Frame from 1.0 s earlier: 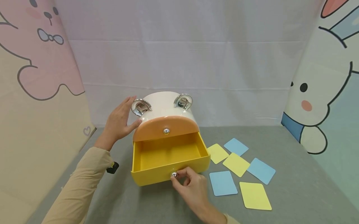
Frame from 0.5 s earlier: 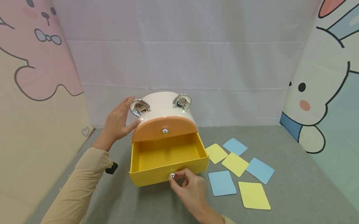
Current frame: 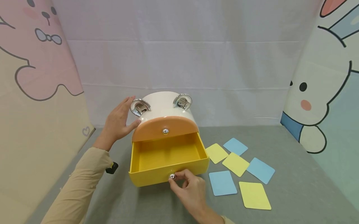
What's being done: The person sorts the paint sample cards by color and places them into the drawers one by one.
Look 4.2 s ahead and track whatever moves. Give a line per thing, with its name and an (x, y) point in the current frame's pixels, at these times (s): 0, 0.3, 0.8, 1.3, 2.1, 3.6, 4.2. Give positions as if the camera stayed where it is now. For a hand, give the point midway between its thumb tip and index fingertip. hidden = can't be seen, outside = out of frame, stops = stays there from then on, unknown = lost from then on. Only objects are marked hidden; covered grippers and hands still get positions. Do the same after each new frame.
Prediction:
blue paint sample card: (223, 183) (223, 183) (223, 183) (223, 183) (223, 183) (187, 146) (163, 151)
right hand: (170, 179) (171, 179) (191, 182) (220, 178) (226, 182) (193, 145) (168, 150)

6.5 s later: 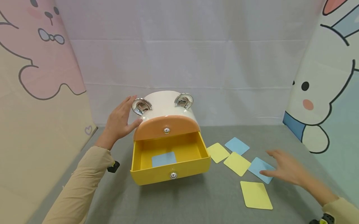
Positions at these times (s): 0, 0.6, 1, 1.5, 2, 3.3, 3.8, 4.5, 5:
blue paint sample card: (261, 170) (262, 169) (262, 169) (266, 165) (245, 149) (174, 142) (176, 148) (179, 158) (179, 158)
right hand: (262, 163) (268, 176) (267, 176) (271, 171) (251, 153) (180, 144) (182, 147) (186, 145) (221, 135)

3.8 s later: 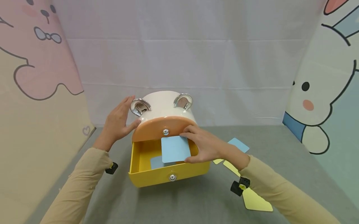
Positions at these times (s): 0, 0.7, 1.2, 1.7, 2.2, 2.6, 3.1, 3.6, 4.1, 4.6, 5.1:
blue paint sample card: (176, 149) (176, 160) stops
blue paint sample card: (239, 145) (239, 145) (239, 145) (239, 145) (234, 146) (233, 145) (233, 141) (234, 133) (226, 130) (210, 132) (187, 144)
right hand: (181, 148) (185, 147) (220, 136) (240, 144) (237, 150) (237, 151) (237, 145) (236, 136) (227, 132) (211, 134) (187, 144)

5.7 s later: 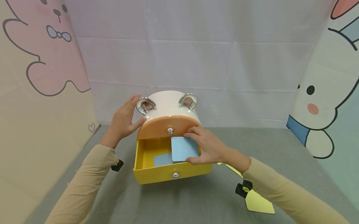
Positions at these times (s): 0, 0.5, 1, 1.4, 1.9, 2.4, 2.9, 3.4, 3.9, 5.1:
yellow drawer: (173, 163) (173, 163) (173, 163) (173, 163) (173, 163) (173, 162) (173, 160) (172, 152) (171, 146) (171, 142)
grey-green drawer: hidden hidden hidden hidden hidden hidden hidden hidden (164, 160) (170, 156)
blue paint sample card: (185, 149) (185, 157) (185, 157) (185, 157) (185, 157) (185, 157) (185, 157) (185, 157) hidden hidden
right hand: (184, 148) (186, 147) (198, 150) (194, 165) (180, 177) (175, 177) (175, 174) (173, 162) (172, 153) (173, 158)

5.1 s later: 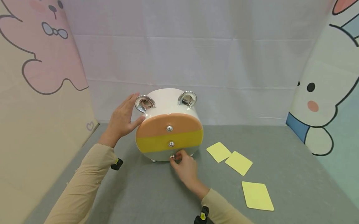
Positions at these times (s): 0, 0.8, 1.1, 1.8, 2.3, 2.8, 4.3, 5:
grey-green drawer: (169, 155) (170, 156) (172, 160) (173, 167) stops
right hand: (172, 157) (172, 159) (173, 168) (174, 182) (173, 185) (174, 185) (251, 181) (255, 193)

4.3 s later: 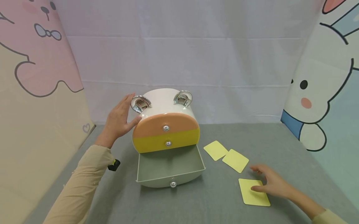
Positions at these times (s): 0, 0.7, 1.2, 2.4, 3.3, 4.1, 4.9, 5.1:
yellow paint sample card: (254, 192) (254, 193) (256, 195) (216, 153) (178, 163) (176, 166) stops
right hand: (248, 178) (251, 190) (256, 186) (220, 142) (183, 153) (180, 157) (185, 154) (192, 151)

